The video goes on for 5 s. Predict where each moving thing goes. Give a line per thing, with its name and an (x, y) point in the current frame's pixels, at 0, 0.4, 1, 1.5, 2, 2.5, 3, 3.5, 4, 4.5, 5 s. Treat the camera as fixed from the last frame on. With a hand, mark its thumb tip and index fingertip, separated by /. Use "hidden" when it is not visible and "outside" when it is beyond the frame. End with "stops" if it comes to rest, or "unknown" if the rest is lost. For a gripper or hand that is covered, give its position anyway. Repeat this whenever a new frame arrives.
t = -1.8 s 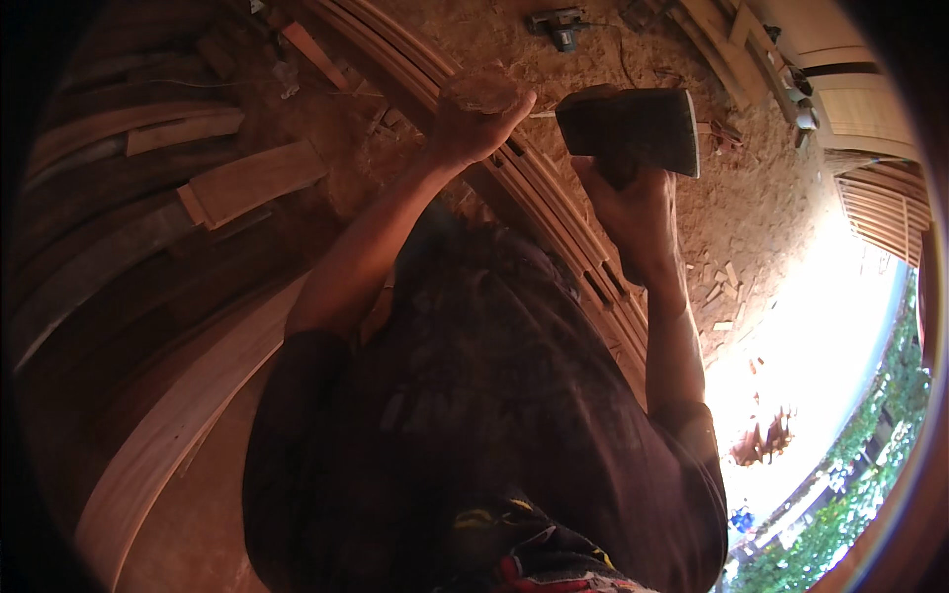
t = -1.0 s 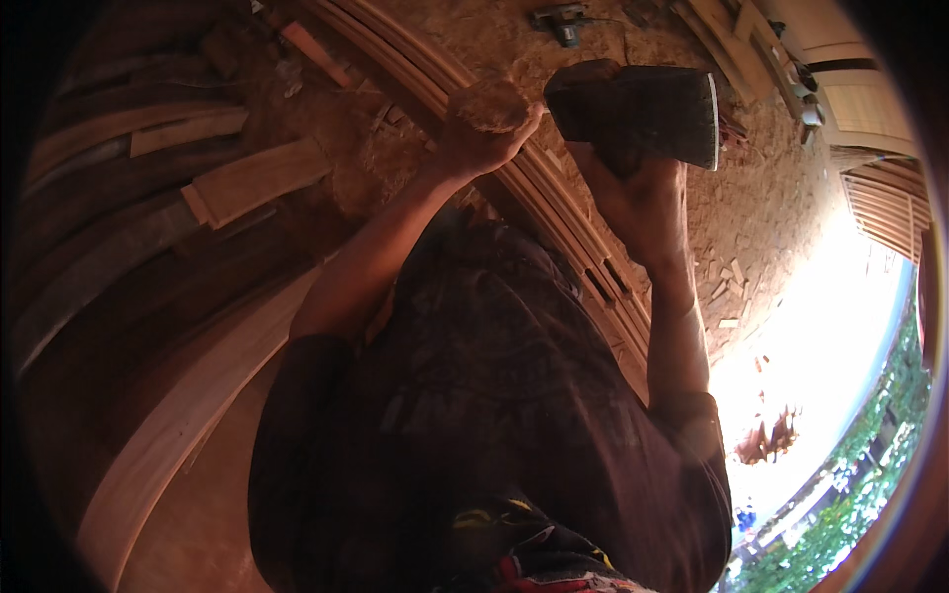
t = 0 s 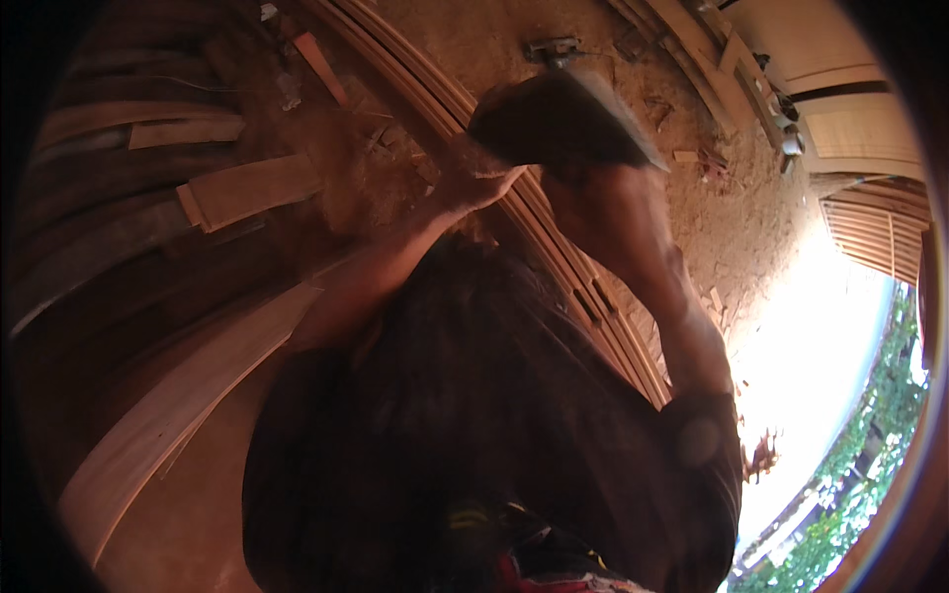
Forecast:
dark steel hatchet: (560, 125) (577, 96) (629, 189) (617, 233) (600, 210) (647, 168) (563, 82) (657, 150) (683, 218) (718, 210) (770, 241)
wooden-handled chisel: (474, 160) (484, 155) (466, 122) (398, 57) (471, 102) (479, 114) (460, 126) (489, 114) (547, 183) (542, 166) (532, 186)
left hand: (530, 165)/(523, 145) (527, 166)/(520, 153) (528, 136)/(507, 145) (458, 40)/(432, 62) (532, 102)/(501, 114) (533, 112)/(507, 126) (505, 123)/(491, 123) (547, 123)/(526, 123) (581, 202)/(580, 164) (571, 182)/(566, 144) (559, 191)/(567, 158)
right hand: (547, 180)/(553, 163) (563, 161)/(554, 136) (596, 220)/(607, 213) (582, 250)/(595, 254) (568, 234)/(584, 233) (592, 179)/(608, 174) (544, 139)/(553, 128) (595, 155)/(609, 153) (629, 219)/(634, 236) (626, 206)/(640, 204) (660, 203)/(662, 222)

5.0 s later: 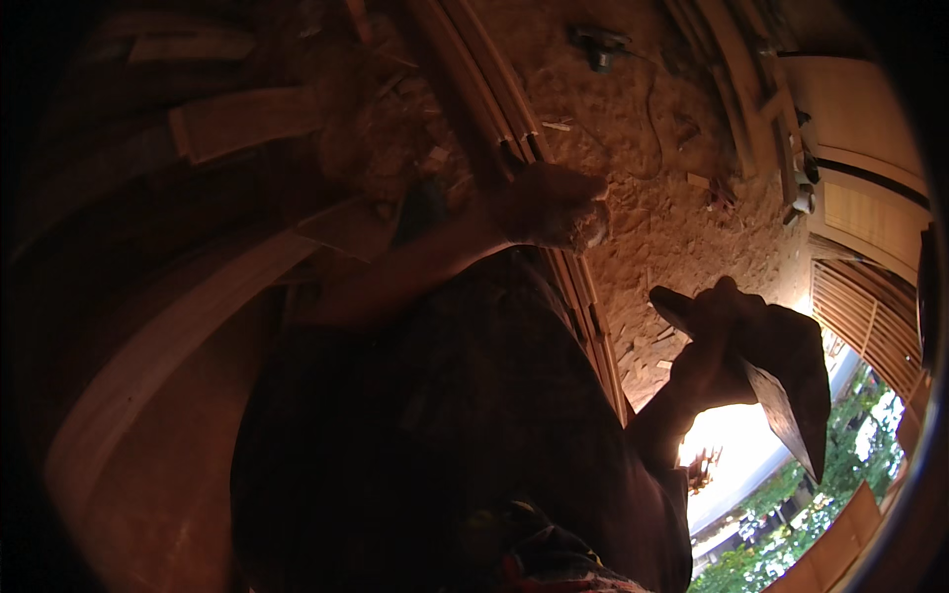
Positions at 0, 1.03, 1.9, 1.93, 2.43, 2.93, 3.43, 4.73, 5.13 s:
dark steel hatchet: (771, 353) (709, 189) (621, 187) (620, 196) (615, 336) (605, 289) (741, 250) (655, 180) (649, 252)
wooden-handled chisel: (564, 208) (535, 154) (535, 171) (531, 165) (543, 96) (529, 106) (530, 128) (542, 237) (528, 117)
left hand: (590, 221)/(608, 191) (560, 174)/(571, 143) (563, 185)/(574, 157) (563, 184)/(571, 158) (609, 113)/(570, 114) (592, 122)/(552, 129) (580, 138)/(552, 143) (560, 237)/(567, 228) (592, 126)/(562, 134)
right hand: (691, 283)/(684, 294) (645, 205)/(647, 185) (584, 240)/(607, 230) (583, 240)/(607, 231) (573, 326)/(581, 329) (567, 301)/(579, 303) (651, 238)/(652, 244) (614, 222)/(628, 197) (611, 274)/(626, 267)

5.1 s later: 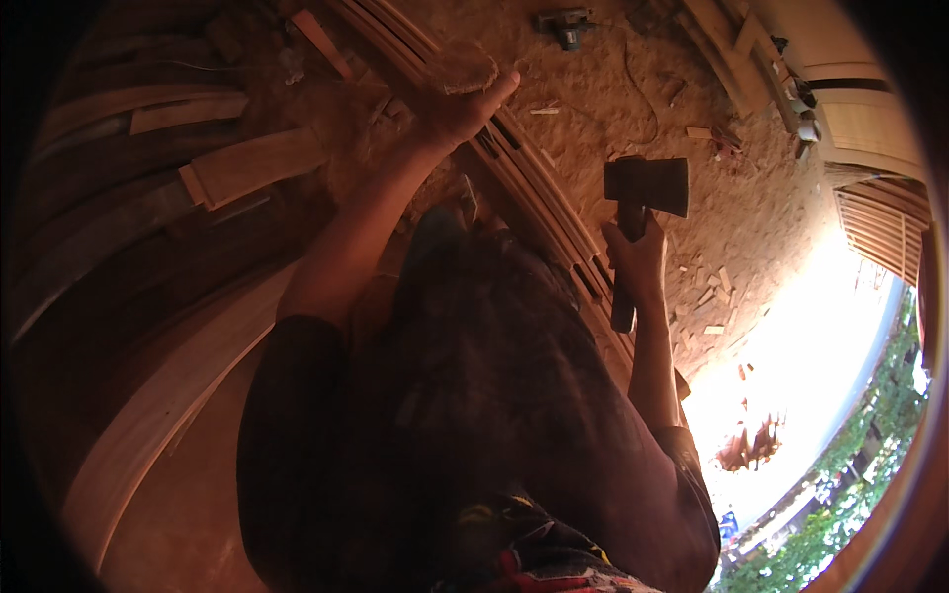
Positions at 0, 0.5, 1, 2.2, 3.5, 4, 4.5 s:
dark steel hatchet: (639, 190) (636, 153) (531, 123) (635, 185) (529, 71) (506, 100) (561, 104)
wooden-handled chisel: (463, 85) (478, 115) (462, 139) (489, 62) (473, 105) (460, 136) (484, 120)
left hand: (520, 72)/(500, 91) (523, 108)/(509, 109) (511, 129)/(499, 127) (543, 59)/(517, 77) (527, 93)/(525, 97) (509, 94)/(503, 92) (516, 95)/(504, 91)
right hand: (606, 221)/(622, 212) (600, 192)/(620, 184) (534, 174)/(541, 152) (600, 212)/(612, 213) (544, 130)/(550, 115) (539, 139)/(548, 121) (578, 174)/(576, 148)

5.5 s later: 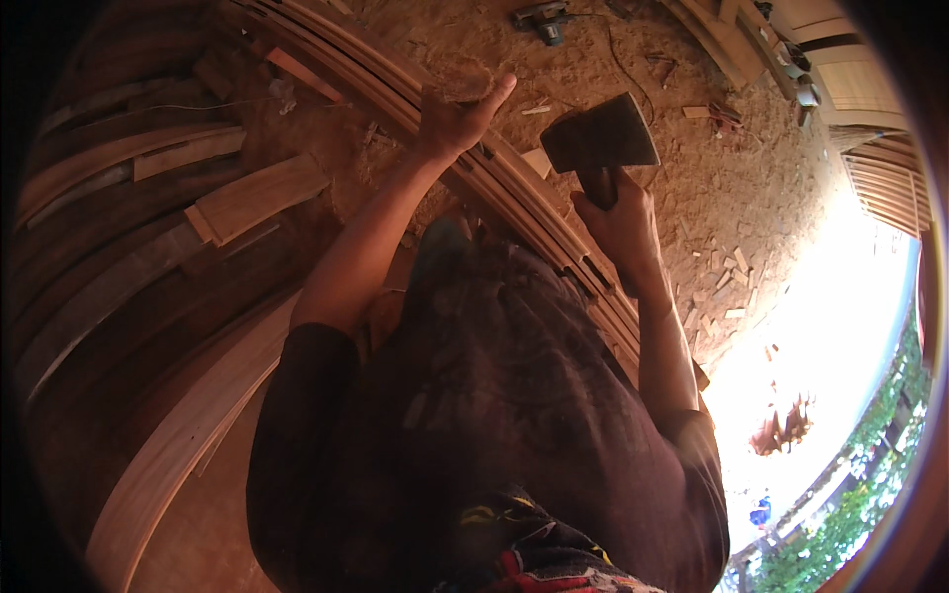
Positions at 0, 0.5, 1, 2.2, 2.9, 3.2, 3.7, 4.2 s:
dark steel hatchet: (598, 142) (618, 60) (574, 36) (564, 39) (610, 100) (607, 102) (604, 113) (601, 113)
wooden-handled chisel: (461, 92) (462, 96) (453, 85) (454, 92) (471, 98) (474, 97) stops
left hand: (510, 82)/(494, 88) (508, 100)/(491, 100) (509, 83)/(496, 91) (502, 88)/(489, 91) (521, 94)/(501, 105) (522, 96)/(503, 104) (523, 101)/(509, 100) (522, 103)/(511, 105)
right hand: (579, 193)/(594, 172) (556, 127)/(579, 117) (562, 109)/(571, 87) (552, 117)/(566, 100) (574, 153)/(598, 140) (576, 157)/(599, 142) (572, 167)/(597, 150) (576, 171)/(595, 155)

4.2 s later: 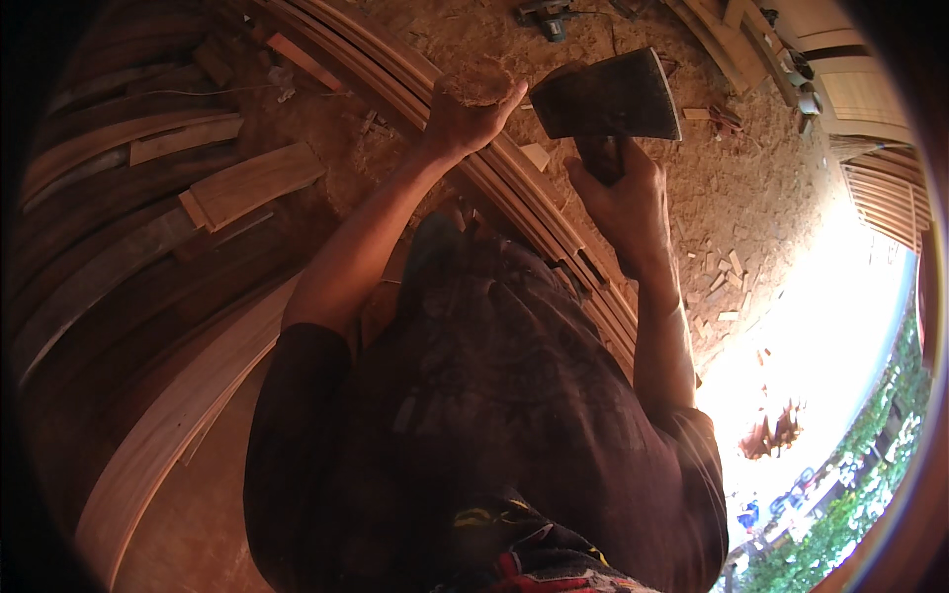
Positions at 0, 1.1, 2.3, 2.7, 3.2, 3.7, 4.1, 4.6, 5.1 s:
dark steel hatchet: (602, 104) (624, 89) (483, 99) (485, 89) (495, 103) (629, 129) (606, 129) (594, 110) (572, 63)
wooden-handled chisel: (476, 92) (469, 92) (443, 135) (442, 123) (457, 135) (472, 92) (463, 89) (465, 99) (470, 109)
left hand: (522, 92)/(511, 94) (518, 91)/(499, 98) (504, 113)/(495, 98) (507, 114)/(497, 109) (506, 112)/(498, 102) (532, 98)/(509, 97) (517, 78)/(499, 85) (522, 89)/(496, 103) (526, 106)/(512, 104)
right hand: (575, 161)/(594, 146) (565, 132)/(591, 120) (520, 144)/(524, 134) (519, 126)/(522, 123) (538, 142)/(536, 122) (594, 176)/(613, 158) (576, 180)/(595, 158) (572, 164)/(585, 142) (529, 121)/(545, 113)

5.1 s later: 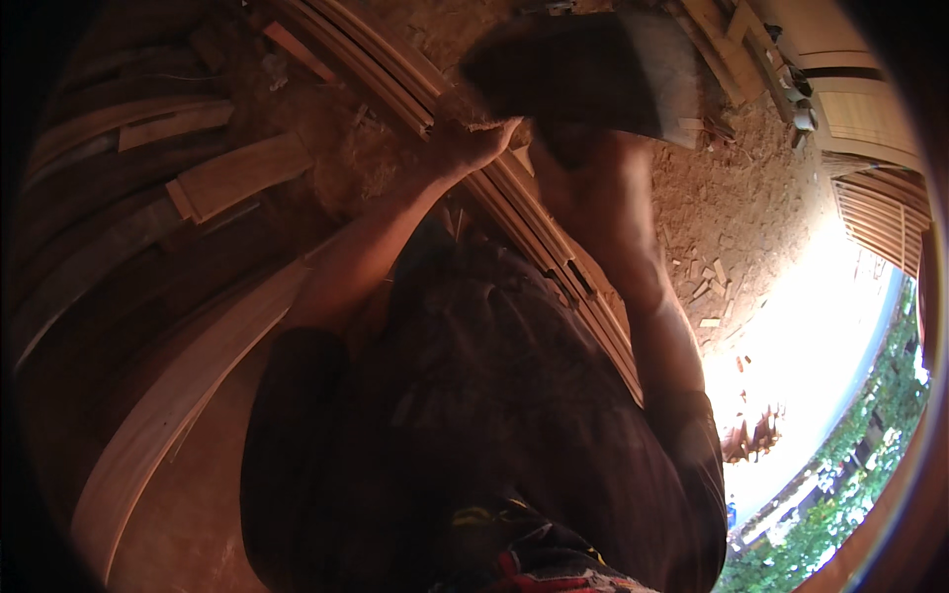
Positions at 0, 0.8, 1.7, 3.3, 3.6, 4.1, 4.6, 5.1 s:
dark steel hatchet: (578, 82) (568, 165) (591, 162) (761, 73) (516, 98) (632, 206) (608, 209) (486, 71)
wooden-handled chisel: (469, 116) (469, 138) (447, 73) (452, 115) (456, 115) (520, 181) (517, 178) (437, 109)
left hand: (525, 116)/(511, 113) (517, 147)/(508, 118) (512, 74)/(481, 84) (496, 111)/(481, 110) (519, 128)/(509, 122) (557, 185)/(539, 178) (545, 171)/(531, 164) (496, 103)/(494, 107)
right hand: (531, 137)/(547, 130) (517, 194)/(529, 149) (560, 211)/(581, 197) (552, 110)/(555, 96) (546, 148)/(547, 129) (599, 239)/(615, 230) (578, 244)/(593, 237) (526, 125)/(532, 126)

